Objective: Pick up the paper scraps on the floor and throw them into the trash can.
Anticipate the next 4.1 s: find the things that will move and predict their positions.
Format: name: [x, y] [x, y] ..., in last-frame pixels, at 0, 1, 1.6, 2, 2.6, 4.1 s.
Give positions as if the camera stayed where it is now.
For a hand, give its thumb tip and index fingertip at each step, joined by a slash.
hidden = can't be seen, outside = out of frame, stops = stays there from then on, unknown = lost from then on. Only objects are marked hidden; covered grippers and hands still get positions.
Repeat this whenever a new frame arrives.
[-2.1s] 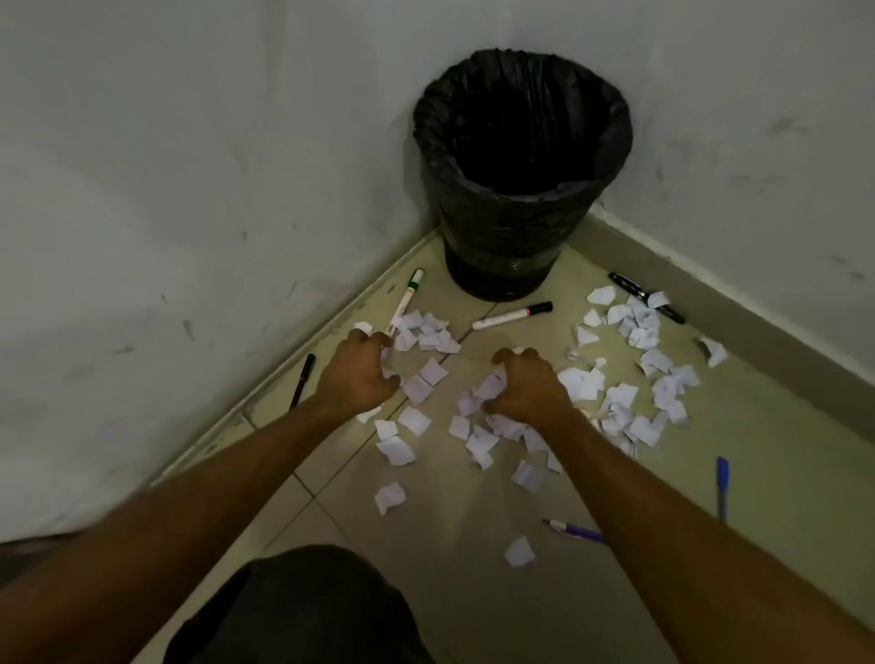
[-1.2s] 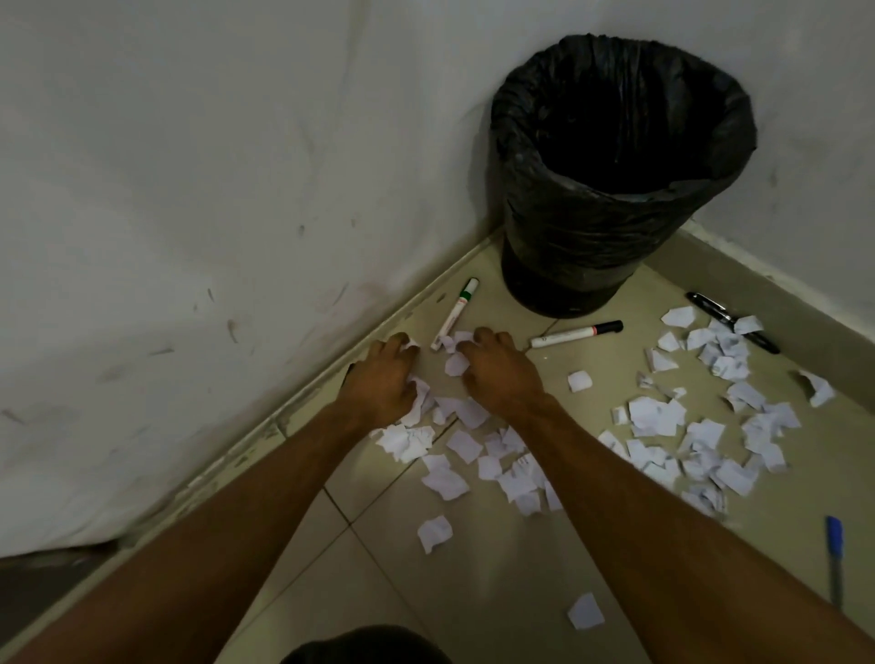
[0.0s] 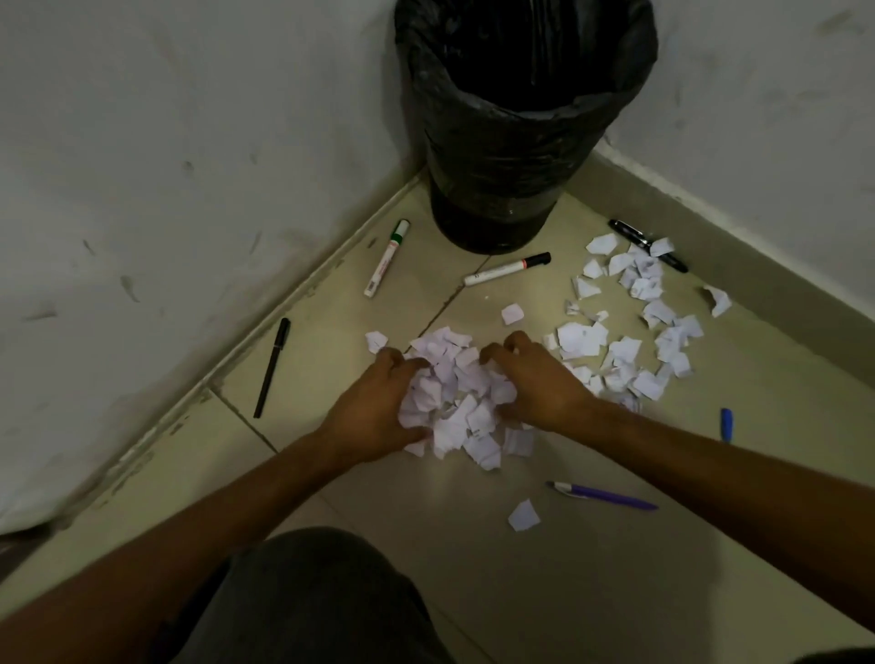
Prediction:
white paper scraps: [455, 394] [461, 360] [543, 4] [548, 3] [561, 375] [475, 397]
left hand: [434, 433]/[424, 361] [454, 359]/[441, 358] [518, 5]/[502, 20] [533, 35]/[507, 39] [501, 25]/outside [452, 460]/[450, 452]
right hand: [496, 415]/[487, 355] [481, 363]/[485, 350] outside [556, 9]/[552, 7] [586, 25]/outside [551, 533]/[513, 517]

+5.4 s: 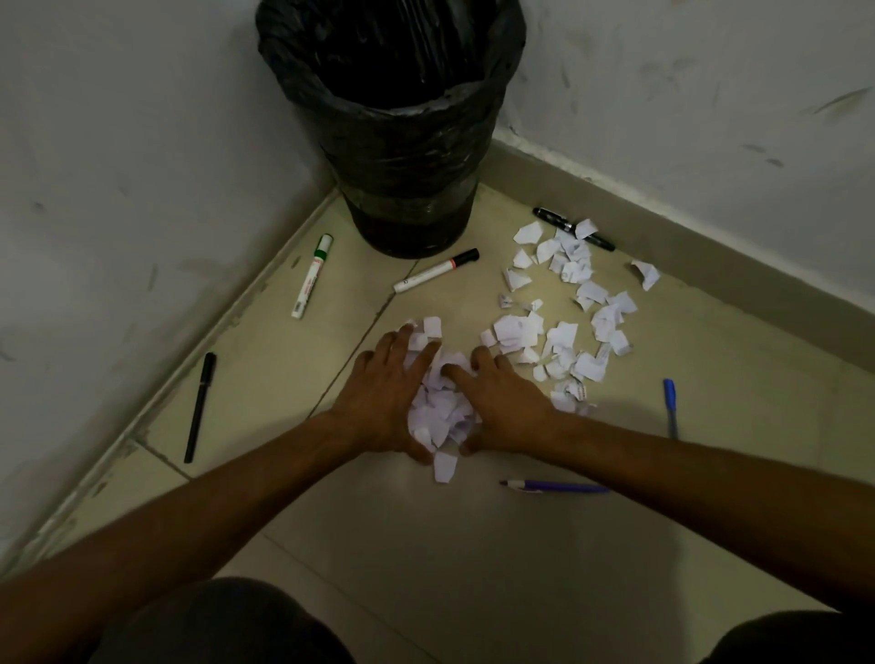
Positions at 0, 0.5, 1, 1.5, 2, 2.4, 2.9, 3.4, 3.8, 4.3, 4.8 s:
white paper scraps: [440, 400] [433, 394] [456, 403] [453, 378] [439, 227] outside [553, 347] [553, 347] [514, 378] [512, 366] [511, 369]
left hand: [438, 457]/[430, 338] [428, 420]/[420, 359] [448, 448]/[436, 359] [432, 390]/[432, 380] [408, 196]/[406, 187] outside [376, 8]/outside [453, 391]/[439, 324] [470, 418]/[465, 383] [450, 426]/[446, 399] [464, 407]/[456, 381]
right hand: [461, 450]/[447, 366] [442, 401]/[434, 362] [474, 440]/[459, 361] [469, 383]/[479, 379] [475, 218]/[482, 206] outside [453, 16]/outside [551, 344]/[555, 301] [541, 407]/[544, 362] [592, 611]/[573, 549] [623, 486]/[623, 479]

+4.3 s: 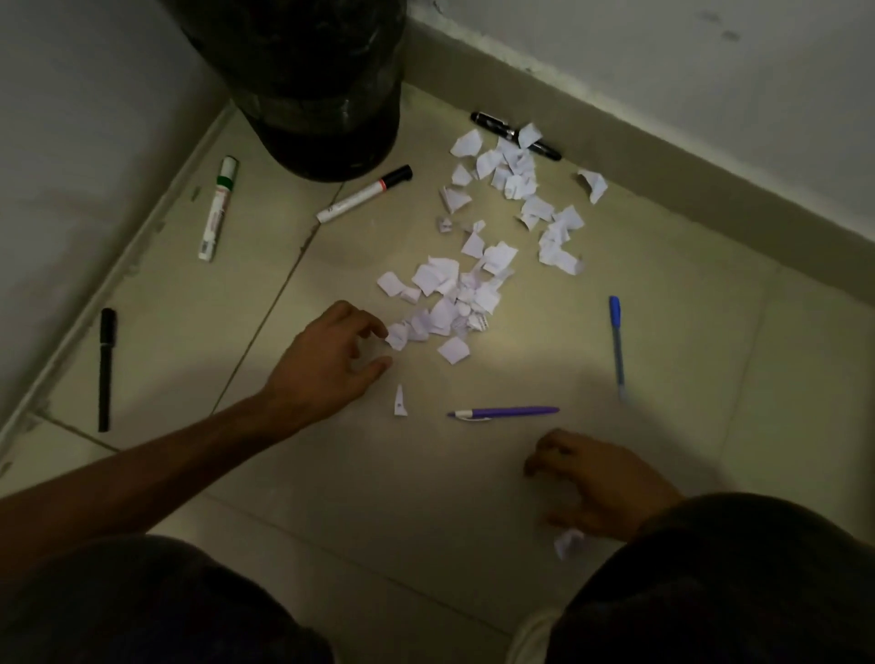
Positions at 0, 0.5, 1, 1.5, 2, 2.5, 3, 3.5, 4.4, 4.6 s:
white paper scraps: [451, 294] [451, 297] [455, 297] [444, 297] [429, 322] [380, 141] outside [478, 143] [442, 310] [442, 325]
left hand: [389, 364]/[383, 336] [401, 342]/[392, 316] [401, 350]/[390, 281] [419, 348]/[405, 255] [416, 332]/[410, 305] [356, 123]/[347, 99] outside outside [381, 273]/[389, 204] [394, 273]/[407, 218]
right hand: [535, 522]/[520, 468] [566, 404]/[567, 397] [516, 307]/[531, 254] [488, 286]/[496, 233] [429, 329]/[426, 308] [383, 118]/[391, 100] outside outside [440, 326]/[421, 289] [437, 335]/[422, 306]

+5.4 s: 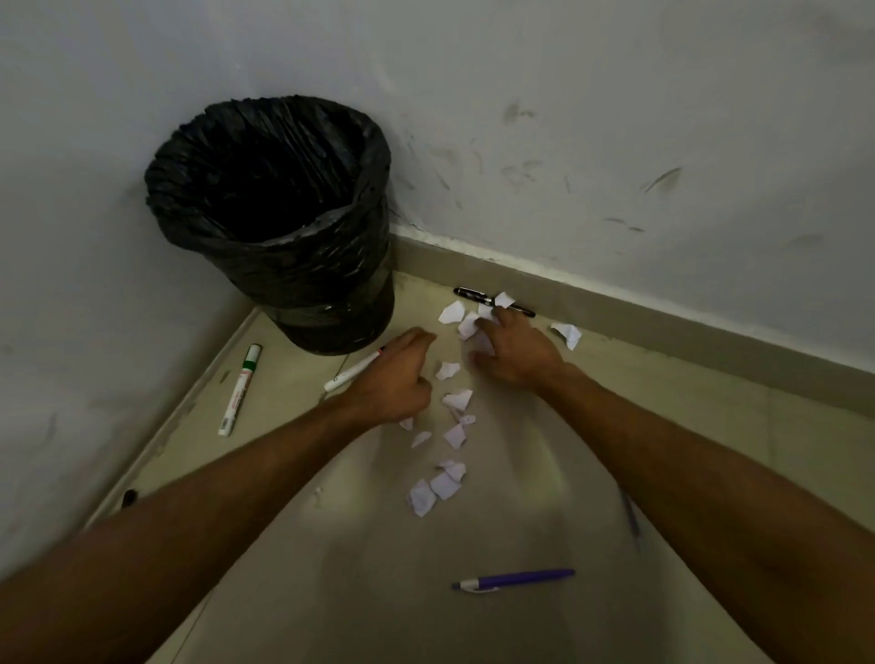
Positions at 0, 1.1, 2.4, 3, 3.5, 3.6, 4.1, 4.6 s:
white paper scraps: [472, 349] [480, 404] [460, 420] [421, 354] [254, 121] [257, 154] [280, 226] [452, 420]
left hand: [422, 380]/[434, 333] [426, 440]/[440, 384] [467, 455]/[444, 380] [408, 349]/[408, 337] [245, 134]/[241, 161] [243, 168]/[242, 184] [265, 170]/[264, 131] [452, 456]/[432, 398]
right hand: [472, 353]/[478, 320] [537, 368]/[529, 339] [462, 461]/[453, 382] [430, 359]/[430, 360] [282, 140]/[284, 146] [286, 164]/[282, 165] [327, 174]/[296, 129] [531, 458]/[529, 399]

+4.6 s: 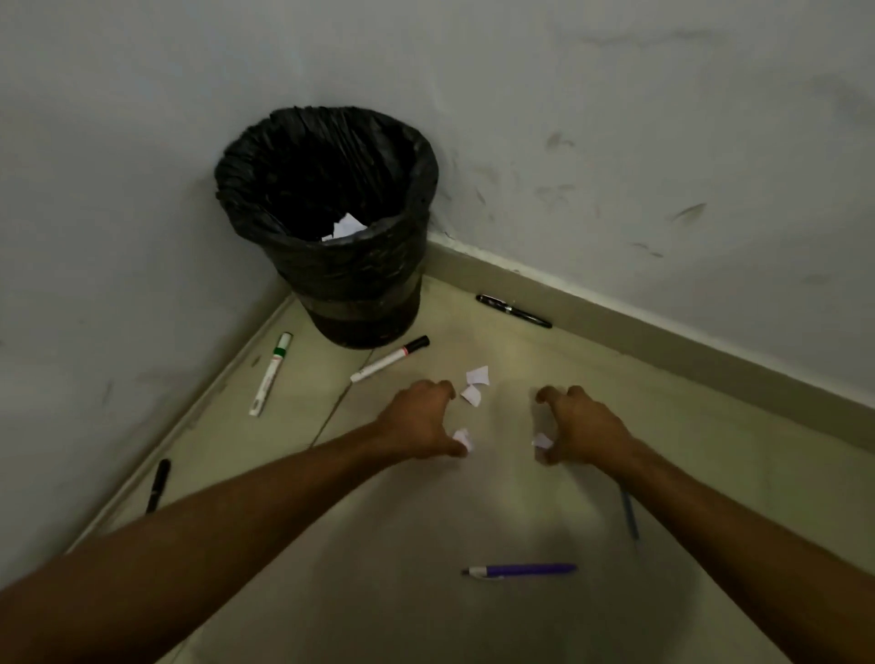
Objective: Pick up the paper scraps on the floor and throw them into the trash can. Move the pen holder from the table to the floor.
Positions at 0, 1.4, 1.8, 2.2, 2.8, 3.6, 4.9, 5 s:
white paper scraps: [468, 418] [484, 395] [374, 229] [341, 226] stops
left hand: [469, 450]/[451, 395] [398, 388]/[402, 355] [315, 232]/[334, 213] [280, 174]/[290, 158] unknown
right hand: [541, 458]/[541, 403] [480, 403]/[471, 400] [392, 226]/[389, 216] [309, 176]/[303, 178] unknown

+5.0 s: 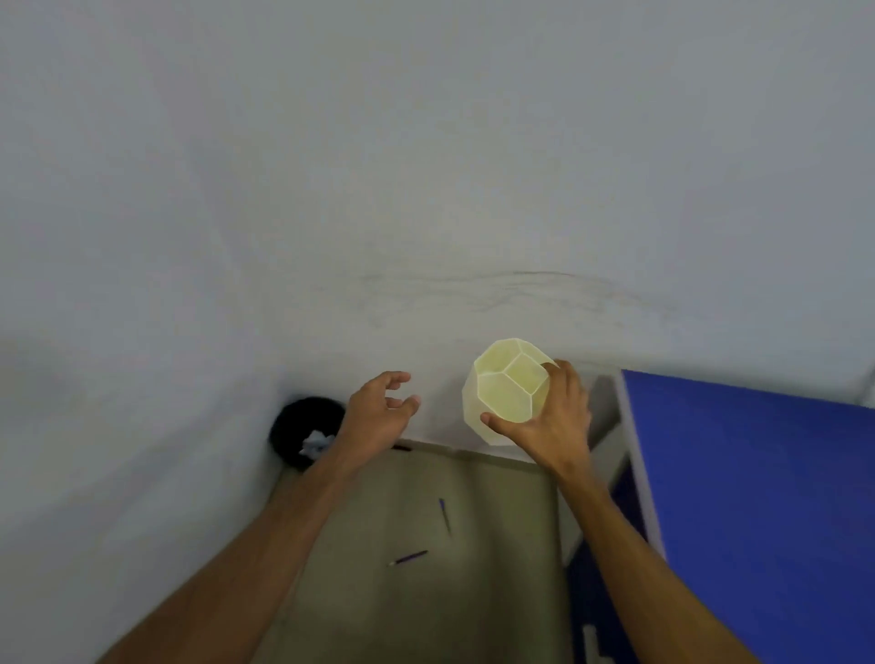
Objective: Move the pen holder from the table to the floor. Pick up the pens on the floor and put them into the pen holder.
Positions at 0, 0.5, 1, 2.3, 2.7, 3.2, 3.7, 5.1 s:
cream faceted pen holder: [509, 390] [344, 450] [345, 483] [355, 501] stops
purple pen with white tip: [409, 557] [409, 557] [409, 557] [409, 557] [409, 558] [377, 534] [358, 496] [353, 495]
slim black pen: [255, 567] [255, 567] [255, 567] [255, 567] [255, 567] [256, 569] [309, 504] [348, 510]
left hand: [418, 395]/[411, 376] [269, 485]/[263, 474] [303, 506]/[296, 501] [340, 496]/[335, 488] [321, 520]/[318, 517] [270, 579]/[249, 565] [311, 494]/[305, 480] [342, 517]/[346, 508]
right hand: [485, 419]/[543, 364] [350, 492]/[379, 423] [356, 522]/[367, 470] [372, 513]/[368, 490] [404, 556]/[401, 547] [376, 542]/[372, 535] [352, 495]/[346, 477] [347, 504]/[344, 496]

